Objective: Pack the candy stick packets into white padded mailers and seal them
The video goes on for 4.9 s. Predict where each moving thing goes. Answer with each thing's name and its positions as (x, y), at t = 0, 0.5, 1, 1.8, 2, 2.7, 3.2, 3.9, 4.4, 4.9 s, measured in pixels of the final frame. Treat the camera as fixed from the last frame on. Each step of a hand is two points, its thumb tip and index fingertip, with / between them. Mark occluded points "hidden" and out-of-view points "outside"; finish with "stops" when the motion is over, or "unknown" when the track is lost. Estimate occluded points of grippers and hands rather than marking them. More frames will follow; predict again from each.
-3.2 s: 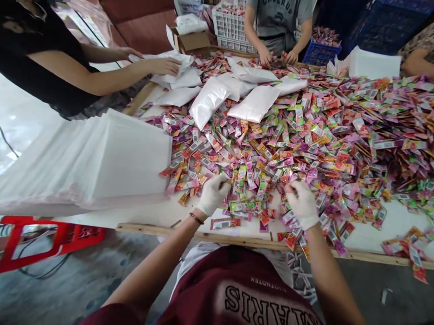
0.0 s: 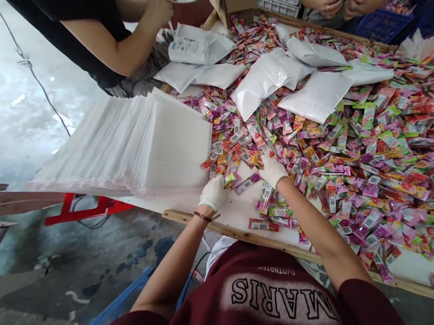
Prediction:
bunch of candy stick packets: (229, 180) (246, 178) (243, 172) (245, 151) (261, 144) (228, 133) (240, 172) (231, 191) stops
bunch of candy stick packets: (263, 157) (268, 193) (291, 185) (284, 186) (273, 175) (272, 172) (267, 170) (267, 165) (272, 163) (269, 183)
left hand: (228, 188)/(225, 185) (246, 186)/(244, 175) (238, 179)/(238, 171) (249, 160)/(247, 152) (261, 155)/(260, 150) (236, 146)/(234, 144) (235, 179)/(234, 173) (224, 197)/(226, 190) (222, 196)/(225, 189) (221, 196)/(226, 185)
right hand: (257, 171)/(260, 162) (275, 197)/(262, 187) (292, 192)/(286, 187) (289, 190)/(281, 181) (280, 183)/(270, 174) (275, 177)/(273, 168) (272, 175)/(270, 168) (267, 172)/(269, 157) (269, 169)/(269, 162) (256, 184)/(258, 186)

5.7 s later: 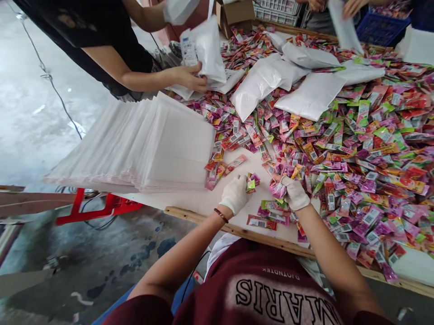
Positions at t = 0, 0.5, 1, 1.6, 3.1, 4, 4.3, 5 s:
white padded mailer: (183, 144) (183, 144) (183, 144) (184, 145) (235, 162) (233, 156) (226, 159) (268, 156)
bunch of candy stick packets: (278, 188) (258, 181) (259, 181) (281, 187) (269, 181) (270, 181) (267, 166) (281, 141)
left hand: (248, 190)/(244, 182) (251, 180)/(253, 170) (241, 179)/(240, 167) (182, 177)/(185, 175) (263, 180)/(265, 177) (264, 178)/(268, 179) (256, 156)/(250, 156) (253, 145)/(245, 148)
right hand: (273, 175)/(277, 180) (246, 196)/(247, 176) (254, 186)/(252, 184) (276, 190)/(280, 193) (260, 193)/(260, 185) (273, 180)/(266, 173) (292, 153)/(282, 148) (301, 139)/(304, 152)

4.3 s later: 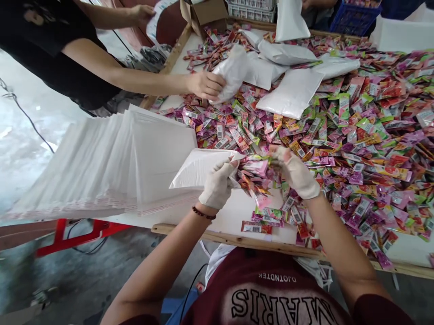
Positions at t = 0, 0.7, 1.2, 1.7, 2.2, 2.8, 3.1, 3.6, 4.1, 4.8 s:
white padded mailer: (210, 170) (252, 164) (258, 156) (236, 182) (234, 184) (235, 183) (234, 174) (232, 172) (232, 172) (228, 165)
bunch of candy stick packets: (254, 172) (262, 148) (258, 150) hidden hidden hidden hidden hidden hidden hidden
left hand: (241, 163)/(236, 163) (234, 153)/(225, 158) (229, 136)/(221, 141) (260, 184)/(256, 187) (253, 186)/(254, 173) (250, 196)/(257, 184) (246, 190)/(255, 179) (247, 189)/(255, 177) (247, 196)/(248, 194) (219, 191)/(217, 193)
right hand: (278, 156)/(269, 151) (281, 144)/(287, 156) (287, 143)/(301, 156) (273, 202)/(266, 198) (264, 207)/(260, 208) (274, 196)/(273, 195) (270, 196)/(270, 196) (277, 219)/(277, 221) (283, 212)/(272, 207) (252, 175)/(253, 171)

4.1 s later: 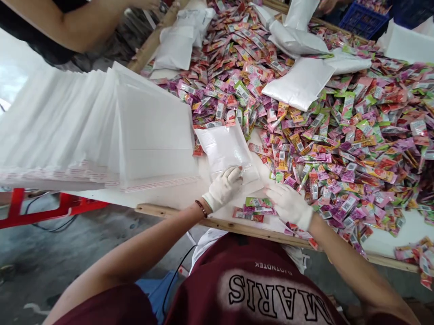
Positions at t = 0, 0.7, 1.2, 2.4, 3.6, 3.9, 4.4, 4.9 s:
white padded mailer: (229, 158) (222, 151) (206, 97) (214, 55) stops
bunch of candy stick packets: hidden hidden hidden hidden (226, 148) (227, 163) (238, 176) (241, 174)
bunch of candy stick packets: hidden hidden hidden hidden (290, 167) (274, 168) (276, 157) (288, 189)
left hand: (241, 185)/(242, 182) (213, 176)/(210, 178) (204, 132)/(201, 130) (255, 173)/(251, 152) (225, 157)/(224, 150) (230, 170)/(226, 167) (240, 184)/(234, 177) (237, 182)/(241, 170)
right hand: (276, 202)/(265, 197) (248, 164)/(249, 160) (275, 161)/(273, 154) (273, 203)/(282, 178) (287, 171)/(286, 163) (275, 170)/(273, 165) (281, 162)/(276, 152) (281, 196)/(284, 186)

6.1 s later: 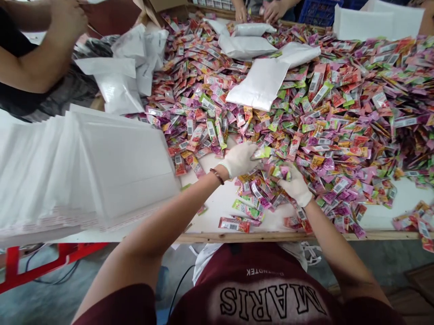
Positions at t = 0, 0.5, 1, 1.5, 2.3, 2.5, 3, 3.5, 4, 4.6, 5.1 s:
bunch of candy stick packets: (262, 153) (263, 156) (232, 158) (242, 168) (244, 169) (241, 170) (276, 172) (215, 158) hidden hidden (231, 180)
bunch of candy stick packets: (280, 172) (293, 170) (269, 175) (262, 174) (279, 188) (258, 197) (259, 204) (280, 178) (260, 176) (265, 206) (269, 205)
left hand: (257, 160)/(255, 156) (256, 162)/(254, 158) (232, 169)/(227, 165) (229, 180)/(239, 173) (236, 182)/(242, 178) (242, 176)/(245, 171) (268, 180)/(272, 170) (216, 168)/(211, 158) unknown
right hand: (274, 177)/(275, 170) (278, 177)/(280, 167) (270, 185)/(272, 179) (270, 181)/(257, 170) (270, 193)/(270, 184) (260, 209)/(260, 196) (261, 212)/(259, 198) (268, 186)/(268, 179) (260, 182)/(262, 174) (275, 216)/(261, 208) (273, 212)/(271, 209)

